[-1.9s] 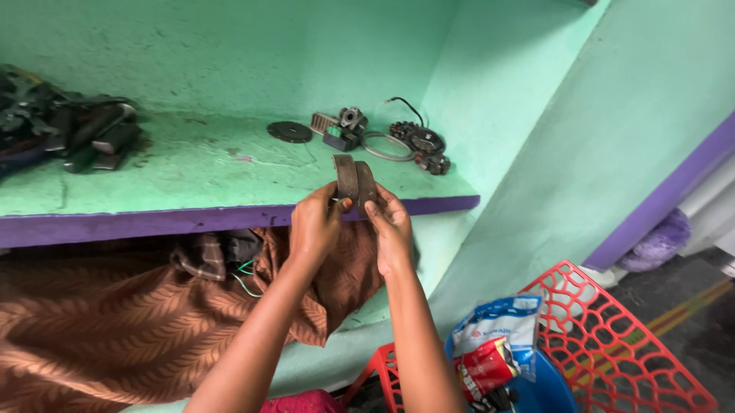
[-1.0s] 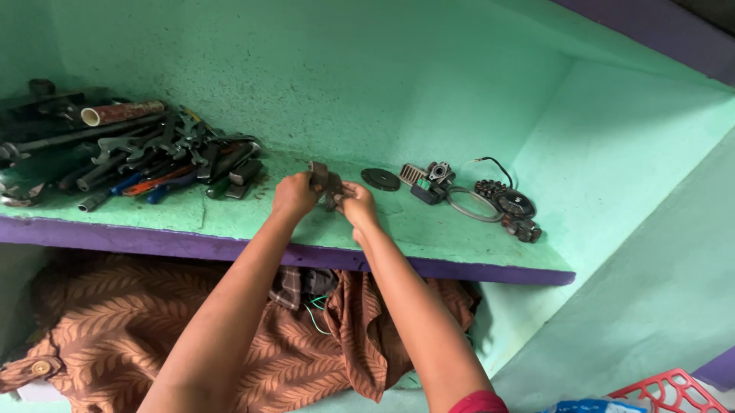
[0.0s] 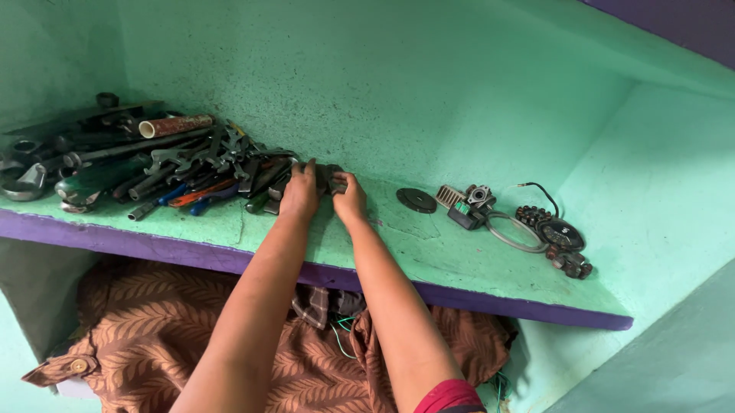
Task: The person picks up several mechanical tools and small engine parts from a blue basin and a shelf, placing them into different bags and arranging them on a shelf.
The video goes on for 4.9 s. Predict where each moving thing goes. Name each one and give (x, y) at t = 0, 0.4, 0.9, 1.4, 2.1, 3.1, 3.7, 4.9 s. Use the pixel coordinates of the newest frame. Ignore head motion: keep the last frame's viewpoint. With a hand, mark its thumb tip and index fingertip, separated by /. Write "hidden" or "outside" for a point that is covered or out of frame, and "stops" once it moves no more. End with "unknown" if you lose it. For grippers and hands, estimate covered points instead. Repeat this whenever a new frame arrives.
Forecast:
left hand: (313, 190)/(311, 160) (309, 198)/(310, 194) (333, 207)/(335, 194) (440, 241)/(449, 219) (547, 302)/(557, 278) outside outside outside
right hand: (339, 193)/(334, 177) (331, 205)/(324, 184) (343, 208)/(341, 191) (447, 246)/(453, 220) (555, 309)/(562, 278) outside outside outside

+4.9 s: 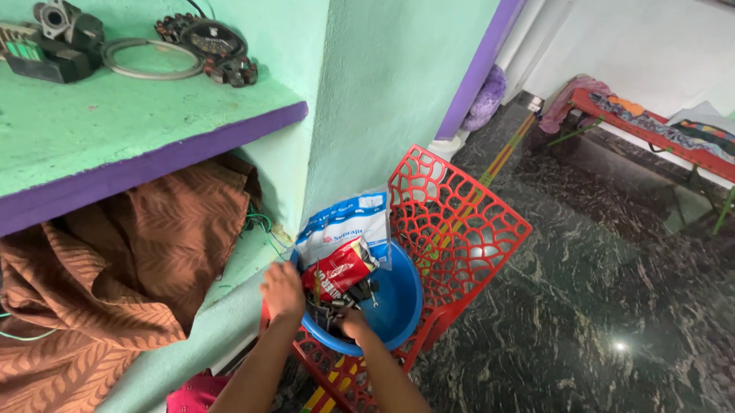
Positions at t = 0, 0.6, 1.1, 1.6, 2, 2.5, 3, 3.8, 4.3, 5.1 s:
bunch of small tools with red box: hidden hidden hidden hidden hidden hidden hidden (341, 334) (343, 326) (355, 247)
left hand: (290, 280)/(287, 269) (320, 300)/(320, 288) (319, 307)/(317, 300) (328, 306)/(325, 297) (324, 306)/(325, 301) (323, 306)/(324, 302) (321, 310)/(322, 305) (323, 323)/(321, 312) (340, 309)/(331, 297) (342, 229)/(354, 231)
right hand: (328, 317)/(329, 313) (333, 327)/(328, 318) (344, 315)/(340, 301) (329, 308)/(331, 301) (341, 312)/(361, 299) (337, 304)/(357, 309) (334, 309)/(349, 307) (330, 311)/(344, 305) (332, 304)/(329, 308) (363, 231)/(364, 229)

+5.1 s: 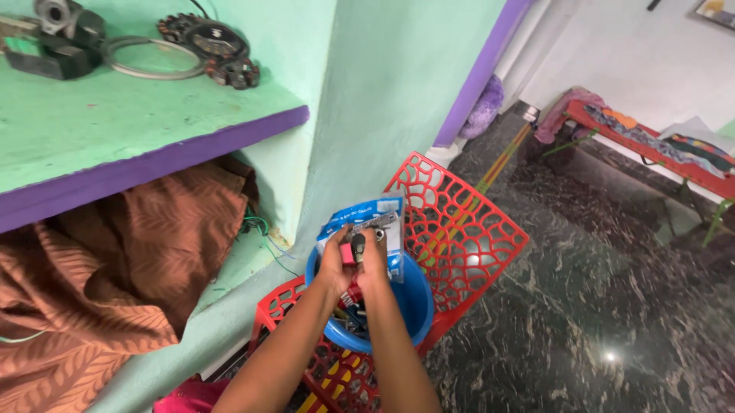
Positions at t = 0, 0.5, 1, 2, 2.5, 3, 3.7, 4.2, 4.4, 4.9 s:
bunch of small tools with red box: (357, 247) (311, 192) (154, 129) outside outside outside outside outside stops
left hand: (345, 228)/(357, 230) (287, 172)/(303, 167) (78, 100)/(107, 102) outside outside outside outside outside outside (246, 193)/(239, 171)
right hand: (365, 230)/(366, 229) (316, 173)/(320, 167) (139, 101)/(147, 96) outside outside outside outside outside outside (261, 191)/(256, 169)

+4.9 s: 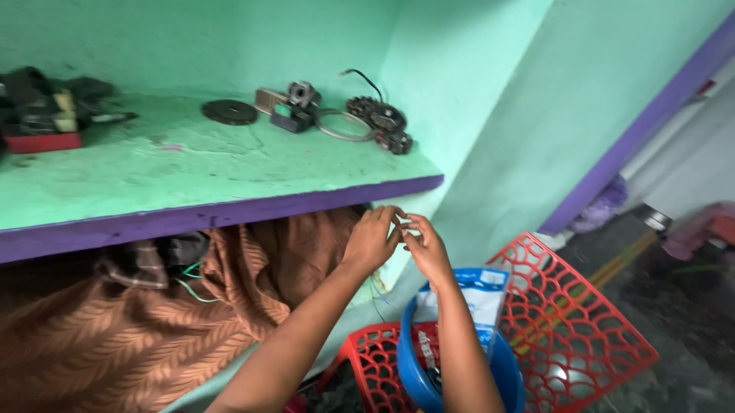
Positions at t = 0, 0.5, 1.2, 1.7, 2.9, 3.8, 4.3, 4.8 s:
blue plastic basin: (462, 361) (462, 361) (450, 360) (456, 371) (361, 89) (323, 54) (324, 69) (324, 69)
red packet with clear back: (426, 343) (426, 343) (426, 343) (426, 343) (426, 343) (426, 343) (426, 343) (309, 119)
left hand: (398, 231)/(398, 215) (423, 333)/(421, 317) (405, 343)/(396, 323) (411, 344)/(402, 319) (266, 47)/(248, 18) (238, 29)/(211, 18) outside (294, 30)/(287, 27)
right hand: (404, 233)/(403, 216) (429, 335)/(427, 324) (480, 404)/(486, 397) outside/(504, 405) (477, 142)/(468, 146) (420, 91)/(420, 96) (357, 16)/outside (335, 87)/(338, 77)

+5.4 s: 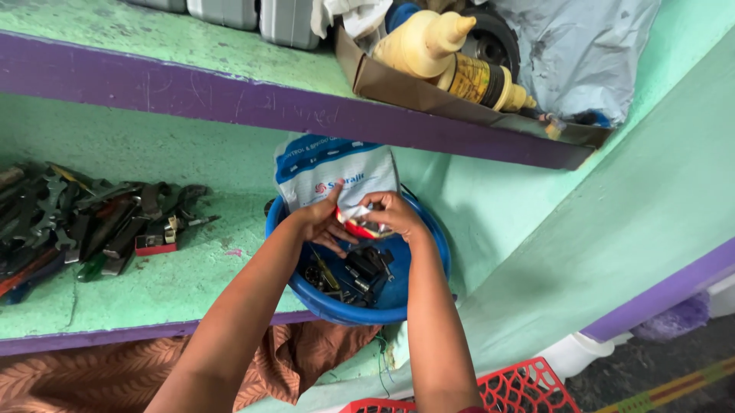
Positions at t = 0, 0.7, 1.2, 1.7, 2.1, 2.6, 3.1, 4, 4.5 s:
red packet with clear back: (361, 223) (361, 219) (362, 196) (232, 200) (182, 227) (216, 215) (210, 199) (154, 223) (154, 223)
blue and white Suprajit bag: (338, 176) (338, 176) (338, 176) (338, 176) (338, 176) (338, 176) (338, 176) (326, 197) (355, 235)
left hand: (336, 181)/(347, 222) (361, 220)/(348, 208) (356, 214)/(340, 200) (237, 211)/(221, 197) (191, 241)/(179, 224) (223, 245)/(204, 216) (235, 226)/(227, 208) (264, 187)/(274, 169) (256, 219)/(273, 216)
right hand: (361, 215)/(359, 207) (384, 201)/(399, 182) (371, 195)/(372, 186) (257, 223)/(260, 177) (209, 243)/(218, 220) (244, 236)/(258, 221) (183, 214)/(179, 185) (419, 182)/(395, 197) (452, 215)/(435, 208)

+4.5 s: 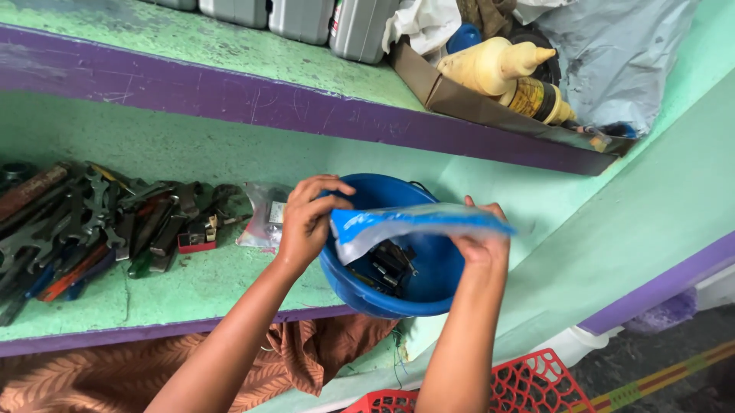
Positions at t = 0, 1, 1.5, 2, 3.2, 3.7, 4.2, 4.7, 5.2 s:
blue plastic basin: (396, 247) (396, 247) (394, 248) (423, 240) stops
blue and white Suprajit bag: (416, 225) (278, 248) (224, 253) (229, 250) (264, 170) (262, 175) (273, 169) stops
left hand: (328, 211)/(346, 208) (211, 242)/(197, 217) (159, 264)/(143, 247) (164, 265)/(151, 247) (241, 216)/(228, 198) (244, 208)/(243, 202) (306, 214)/(282, 191) (406, 215)/(403, 184) (405, 233)/(400, 223)
right hand: (486, 205)/(468, 199) (361, 242)/(361, 209) (323, 240)/(326, 230) (372, 271)/(373, 249) (315, 130)/(317, 121) (306, 146)/(310, 134) (343, 177)/(339, 168) (411, 228)/(409, 220) (404, 248)/(403, 240)

